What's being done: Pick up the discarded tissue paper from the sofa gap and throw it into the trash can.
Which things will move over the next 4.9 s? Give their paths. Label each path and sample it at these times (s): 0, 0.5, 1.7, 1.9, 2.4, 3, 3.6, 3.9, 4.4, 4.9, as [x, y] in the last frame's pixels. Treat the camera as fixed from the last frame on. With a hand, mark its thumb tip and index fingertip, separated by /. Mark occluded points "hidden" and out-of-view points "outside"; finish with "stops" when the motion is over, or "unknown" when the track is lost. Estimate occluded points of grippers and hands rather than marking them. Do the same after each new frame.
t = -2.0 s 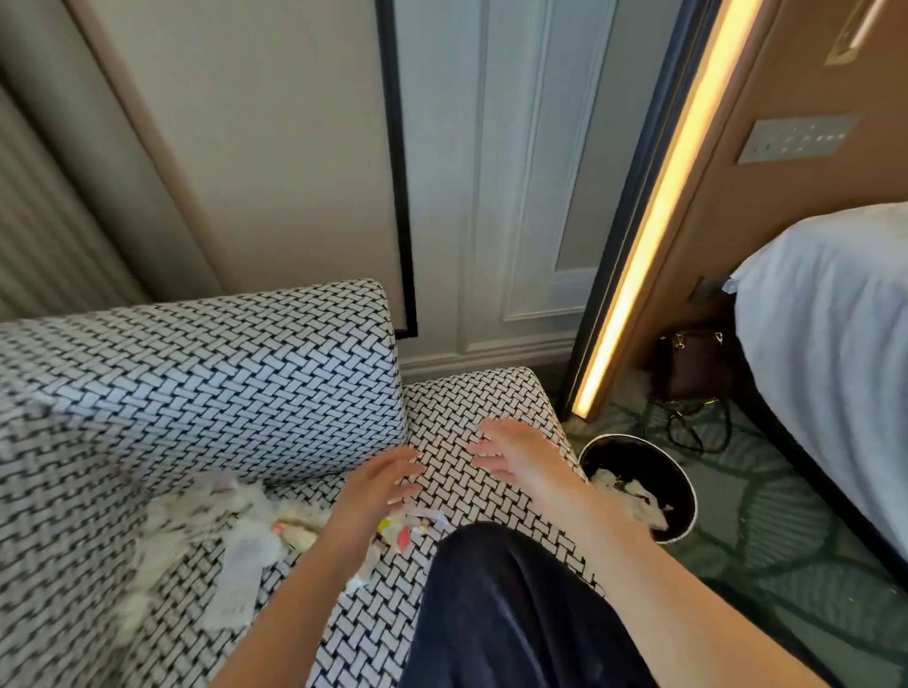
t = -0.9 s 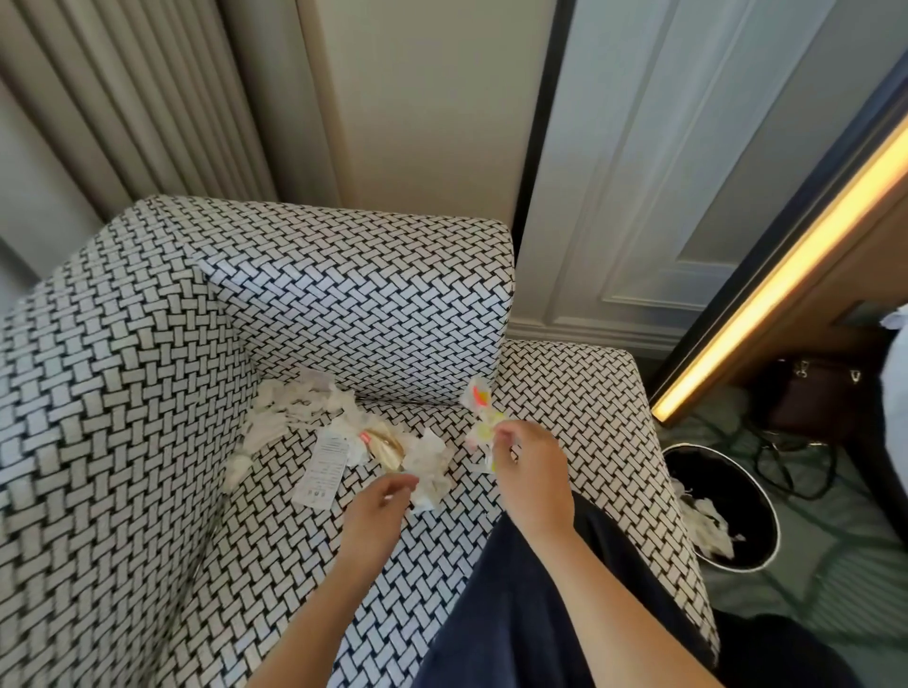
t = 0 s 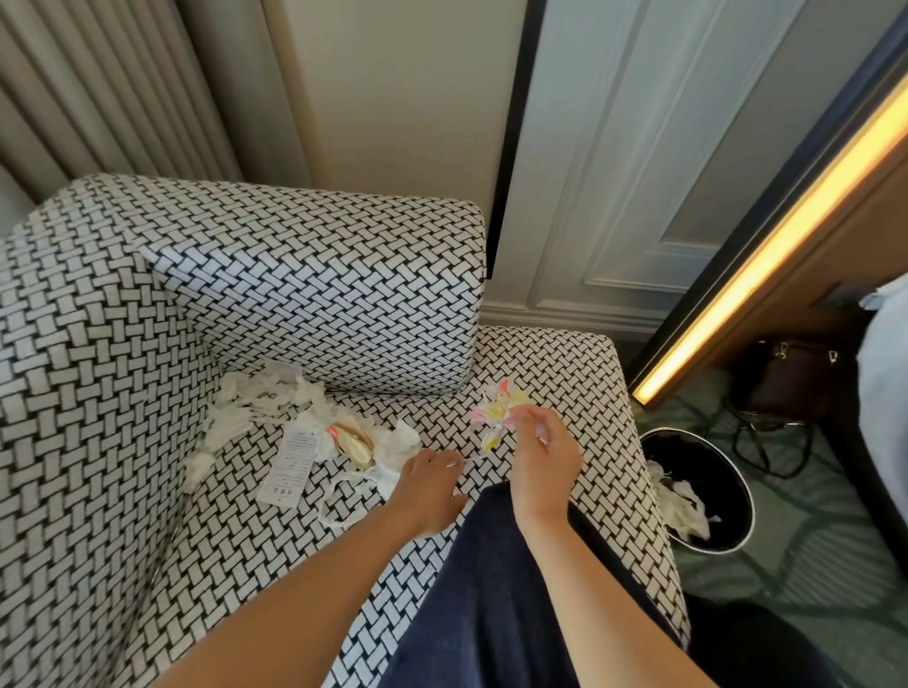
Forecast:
clear wrapper with pink and yellow print: [499, 407] [563, 422] [714, 486] [712, 528] stops
small white paper scrap: [486, 437] [502, 408] hidden hidden hidden hidden hidden hidden hidden hidden
crumpled white tissue: [396, 451] [396, 451] [396, 451] [396, 451] [396, 451] [396, 451] [391, 464] [402, 469] [429, 418] [429, 419]
left hand: [466, 488]/[464, 452] [503, 417]/[501, 421] [720, 437]/[723, 434] [715, 429]/[722, 429] [631, 393]/[628, 392] [372, 443]/[385, 437] [321, 508]/[336, 502] [314, 524]/[333, 515] [373, 504]/[389, 489] [407, 446]/[388, 438]
right hand: [519, 410]/[509, 405] [592, 428]/[583, 414] [766, 468]/[760, 453] [776, 468]/[769, 455] [699, 412]/[685, 402] [424, 429]/[417, 419] [385, 497]/[380, 460] [405, 449]/[393, 435] [446, 421]/[441, 403] [448, 434]/[441, 395]

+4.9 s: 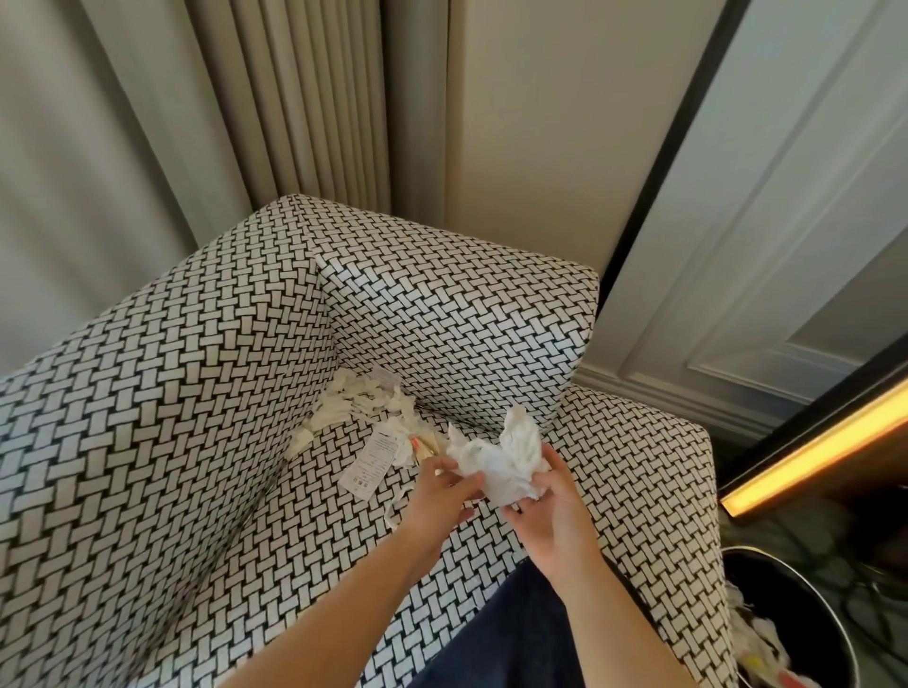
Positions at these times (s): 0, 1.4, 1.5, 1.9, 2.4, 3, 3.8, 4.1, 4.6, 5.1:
crumpled white tissue: [502, 458] [852, 602] [860, 609] [776, 644] [776, 644] hidden hidden hidden hidden hidden
tan wrapper with red tip: [424, 448] [424, 448] [424, 448] [424, 448] [424, 448] [424, 448] [424, 448] [430, 455] [472, 448] [522, 454]
torn white tissue: [404, 426] [404, 426] [404, 426] [404, 426] [404, 426] [404, 426] [404, 426] [404, 426] [442, 452] [448, 477]
white printed paper slip: [370, 464] [370, 464] [370, 464] [370, 464] [370, 464] [370, 464] [382, 449] [390, 439] [354, 466] [354, 466]
left hand: [481, 476]/[465, 463] [885, 577]/[857, 570] [890, 582]/[866, 576] [845, 587]/[847, 579] [806, 549]/[822, 542] [529, 454]/[540, 451] [392, 488]/[415, 459] [385, 476]/[411, 458] [416, 454]/[434, 409] [416, 471]/[428, 451]
right hand: [522, 476]/[523, 438] outside outside outside/[907, 665] outside [644, 467]/[624, 457] [427, 508]/[416, 471] [423, 494]/[418, 470] [489, 467]/[476, 461] [537, 482]/[522, 470]

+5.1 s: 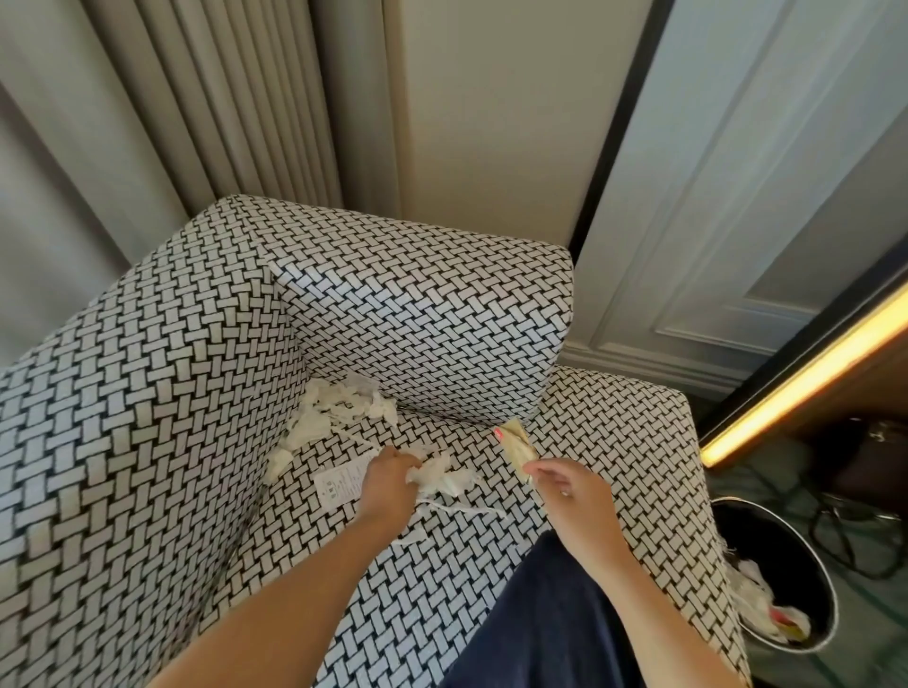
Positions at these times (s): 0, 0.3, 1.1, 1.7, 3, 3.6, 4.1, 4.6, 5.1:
tan wrapper with red tip: [516, 447] [528, 445] [747, 494] outside [849, 568] [745, 587] [745, 587] hidden hidden
torn white tissue: [440, 477] [435, 458] [612, 422] [811, 475] [755, 592] [755, 592] [755, 592] hidden hidden
left hand: [408, 478]/[416, 454] [424, 473]/[420, 448] [645, 461]/[633, 439] [876, 502]/[867, 488] [841, 553]/[819, 541] [847, 564]/[832, 547] [820, 527]/[817, 518] [714, 466]/[722, 455] [473, 440]/[482, 430]
right hand: [535, 474]/[519, 464] [541, 476]/[530, 466] [761, 540]/[773, 533] outside [873, 590]/[883, 585] [884, 557]/[873, 538] [882, 519]/[866, 494] [770, 459]/[763, 440] [544, 436]/[553, 420]

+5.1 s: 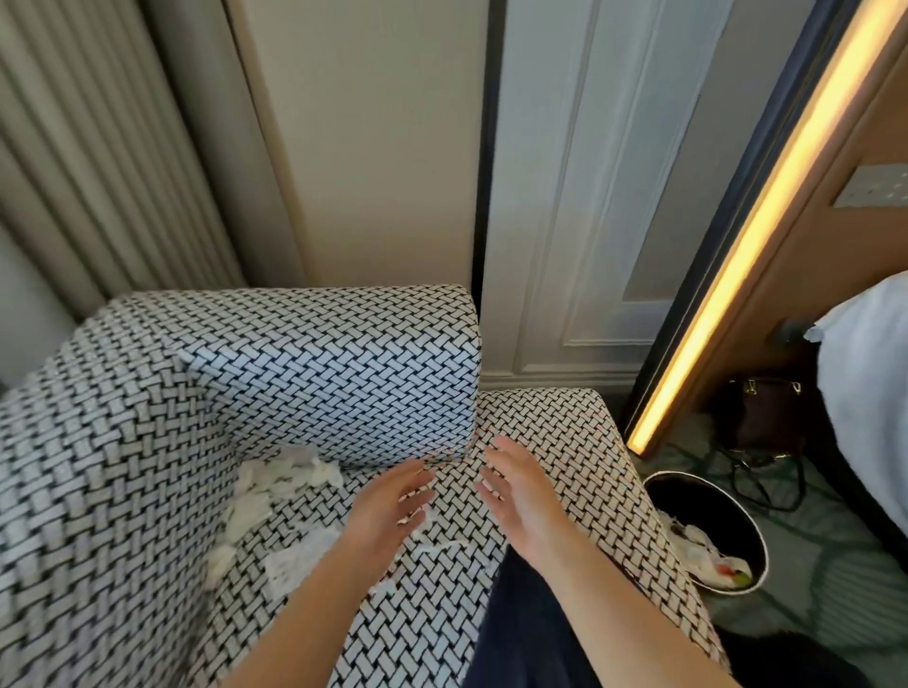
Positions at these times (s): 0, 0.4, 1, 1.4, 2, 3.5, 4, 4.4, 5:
white printed paper slip: [297, 563] [297, 563] [346, 548] [382, 558] [384, 558] [400, 542] [399, 516] [382, 519] [381, 521]
thin twisted tissue strip: [388, 538] [388, 538] [379, 561] [394, 571] [400, 578] [484, 507] [486, 515] [481, 511] [446, 516]
left hand: [419, 473]/[426, 462] [317, 538]/[325, 526] [329, 560]/[325, 542] [361, 576]/[362, 556] [361, 603]/[375, 578] [374, 583]/[375, 558] [370, 550]/[376, 533] [352, 553]/[356, 538] [348, 552]/[359, 539]
right hand: [481, 450]/[486, 435] [403, 549]/[408, 497] [396, 584]/[397, 526] [398, 583]/[400, 543] [383, 593]/[377, 568] [478, 469]/[475, 473] [531, 530]/[521, 514] [506, 510]/[508, 509] [465, 525]/[465, 523]

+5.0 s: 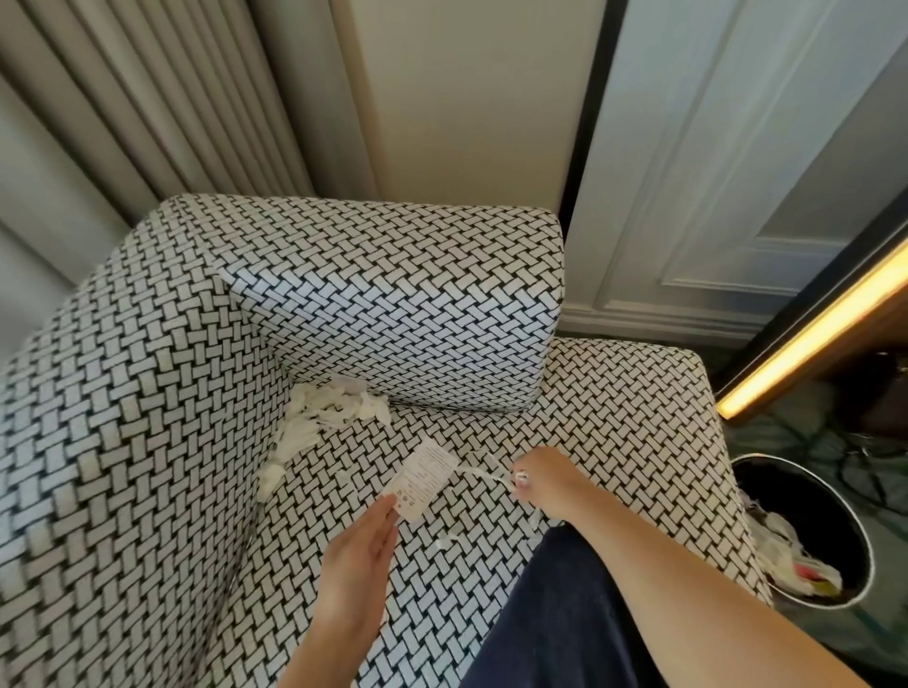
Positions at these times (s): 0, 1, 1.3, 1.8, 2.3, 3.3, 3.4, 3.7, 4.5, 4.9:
white printed paper slip: [421, 479] [774, 447] [888, 493] [869, 536] hidden hidden hidden hidden hidden hidden
thin twisted tissue strip: [494, 477] outside outside outside [892, 529] hidden hidden hidden hidden hidden
left hand: [383, 509]/[397, 493] [732, 477]/[732, 461] [855, 501]/[832, 487] [862, 505]/[845, 505] [823, 483]/[818, 487] [451, 443]/[461, 434] [409, 466]/[421, 454] [349, 516]/[364, 507] [302, 464]/[282, 457] [319, 502]/[279, 473]
right hand: [513, 488]/[513, 485] [906, 468]/[907, 489] outside outside outside [614, 423]/[593, 415] [554, 438]/[544, 429] [479, 485]/[487, 449] [456, 495]/[453, 467] [441, 504]/[435, 469]

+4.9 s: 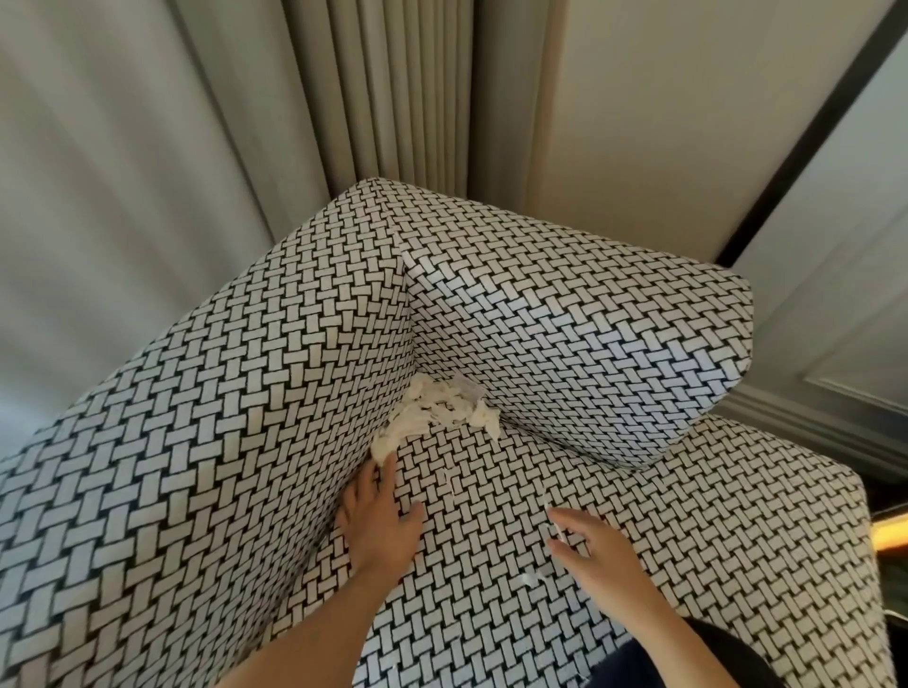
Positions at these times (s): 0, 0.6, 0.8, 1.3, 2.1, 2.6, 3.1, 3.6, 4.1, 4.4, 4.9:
large wad of white tissues: [428, 409] [428, 409] [417, 418] [420, 425] [445, 466] [452, 502] stops
white printed paper slip: [467, 389] [467, 389] [467, 389] [467, 389] [467, 389] [467, 389] [471, 406] [481, 420] [529, 438] [558, 473] [621, 530]
left hand: [415, 492]/[385, 452] [420, 513]/[406, 461] [424, 513]/[408, 463] [419, 516]/[407, 463] [418, 511]/[406, 462] [430, 536]/[405, 467] [428, 547]/[408, 464] [433, 535]/[406, 467] [431, 532]/[406, 466] [435, 526]/[406, 464] [406, 481]/[413, 462]
right hand: [540, 540]/[537, 501] [437, 440]/[441, 393] [392, 432]/[427, 373] [377, 425]/[410, 393] [441, 460]/[440, 449] [482, 457]/[471, 422] [456, 428]/[453, 415] [480, 443]/[464, 432] [531, 444]/[516, 434] [558, 481]/[555, 440] [632, 546]/[628, 534]

